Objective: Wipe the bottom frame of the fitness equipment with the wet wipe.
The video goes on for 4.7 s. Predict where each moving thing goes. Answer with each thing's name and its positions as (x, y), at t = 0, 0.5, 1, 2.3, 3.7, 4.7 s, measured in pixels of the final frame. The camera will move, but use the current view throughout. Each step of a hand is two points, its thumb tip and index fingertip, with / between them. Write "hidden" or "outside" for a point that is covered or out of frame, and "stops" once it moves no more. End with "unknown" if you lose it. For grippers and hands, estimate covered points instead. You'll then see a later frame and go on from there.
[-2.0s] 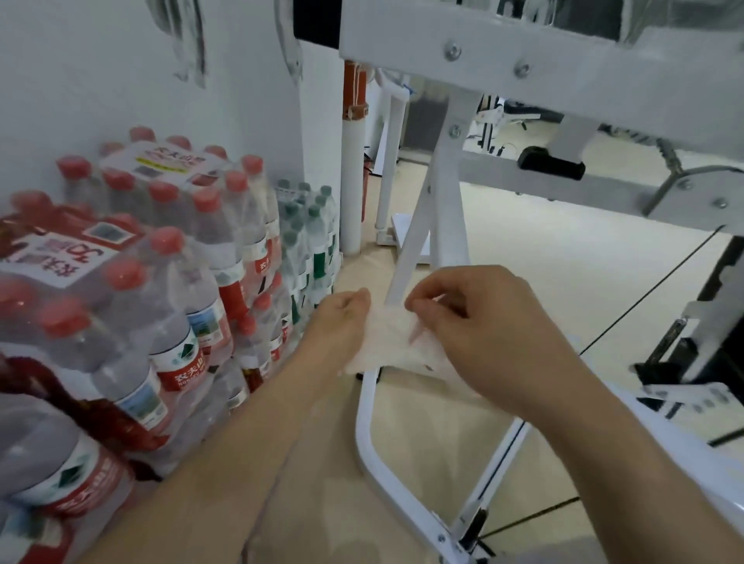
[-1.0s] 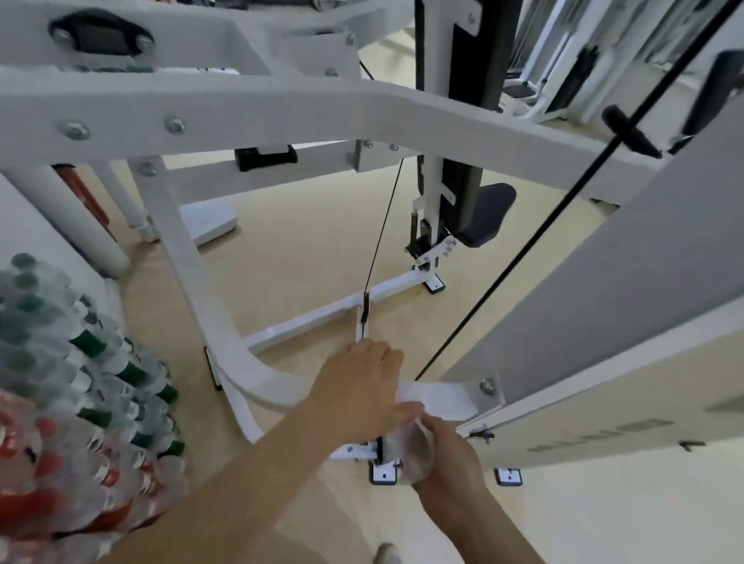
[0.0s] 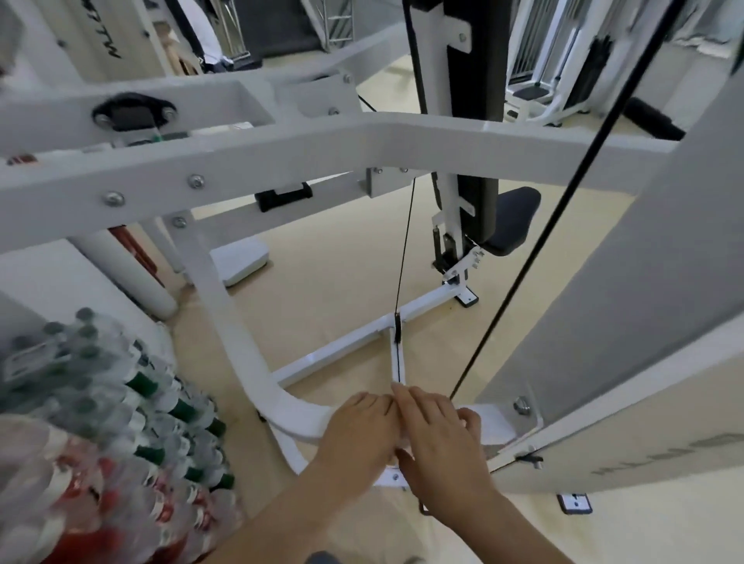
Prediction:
white wet wipe: (332, 431) (287, 413) (237, 330) (214, 281) (287, 404) (452, 445)
left hand: (386, 471)/(399, 430) (273, 437)/(291, 383) (214, 347)/(216, 328) (207, 259)/(216, 274) (306, 418)/(316, 414) (422, 444)/(435, 403)
right hand: (394, 482)/(392, 400) (280, 445)/(296, 418) (216, 339)/(263, 318) (208, 289)/(213, 293) (302, 408)/(303, 409) (466, 477)/(470, 453)

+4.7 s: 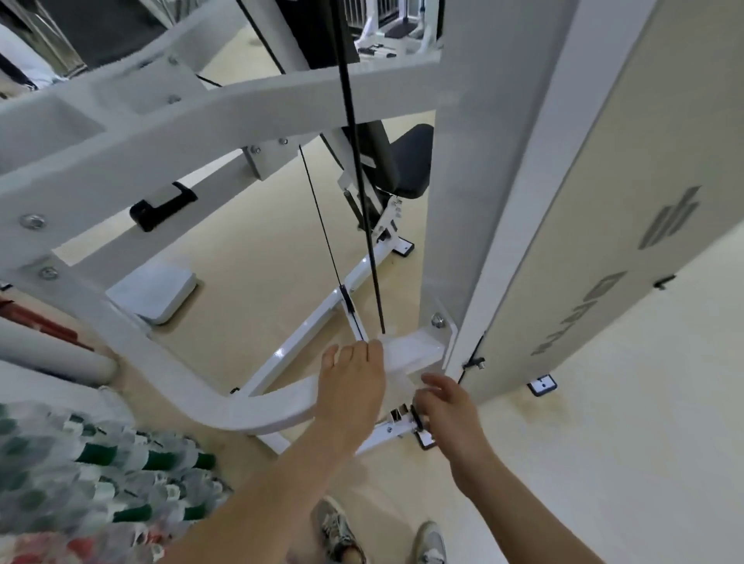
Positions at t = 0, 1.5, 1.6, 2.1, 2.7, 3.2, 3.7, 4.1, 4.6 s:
white wet wipe: (398, 378) (426, 372) (403, 344) (271, 412) (329, 394) (235, 415) (151, 368) (159, 365) (146, 353)
left hand: (374, 389)/(374, 349) (400, 388)/(410, 339) (376, 401)/(388, 346) (261, 426)/(261, 383) (323, 414)/(328, 372) (197, 445)/(213, 403) (141, 400)/(153, 370) (137, 376)/(144, 345) (150, 346)/(145, 348)
right hand: (415, 399)/(414, 378) (434, 388)/(426, 342) (403, 409)/(394, 350) (312, 452)/(296, 403) (346, 433)/(334, 376) (263, 451)/(254, 413) (166, 377)/(176, 358) (151, 387)/(167, 346) (131, 346)/(156, 352)

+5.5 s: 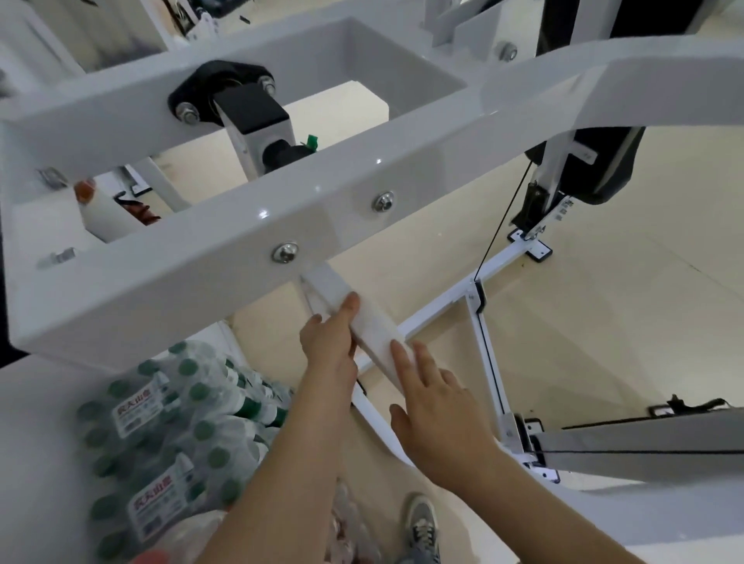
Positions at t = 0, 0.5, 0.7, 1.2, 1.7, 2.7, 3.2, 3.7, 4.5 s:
white wet wipe: (372, 328) (374, 330) (426, 386) (595, 510) (638, 513) (726, 520) (602, 532) (316, 324) hidden
left hand: (364, 301)/(341, 315) (349, 272)/(336, 294) (409, 345)/(400, 348) (620, 534)/(579, 506) outside (681, 544)/(672, 474) (592, 458)/(583, 469) (203, 310)/(195, 307) (312, 225)/(313, 167)
right hand: (390, 397)/(402, 335) (398, 405)/(406, 332) (439, 410)/(451, 337) (632, 549)/(616, 496) outside outside (642, 557)/(618, 513) (400, 283)/(394, 311) (369, 229)/(323, 152)

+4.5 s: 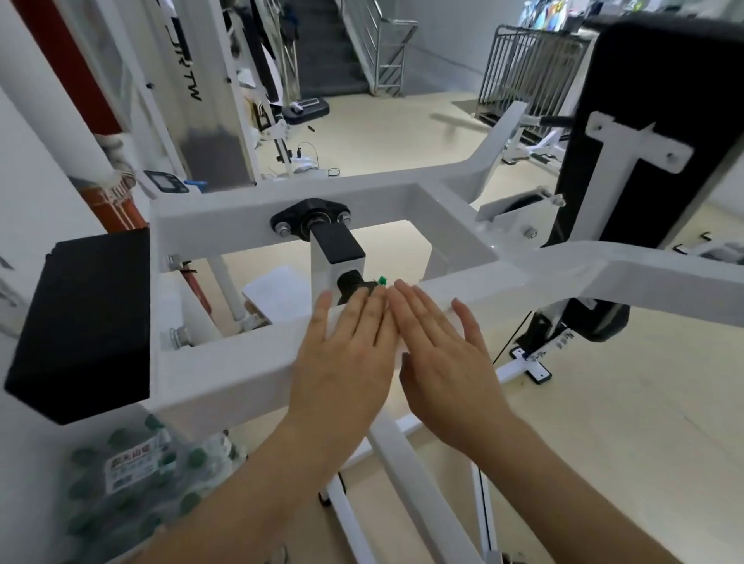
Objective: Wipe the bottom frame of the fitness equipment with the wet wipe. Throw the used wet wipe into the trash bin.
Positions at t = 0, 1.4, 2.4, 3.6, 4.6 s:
left hand: (374, 347)/(382, 301) outside unknown
right hand: (415, 357)/(393, 294) outside unknown

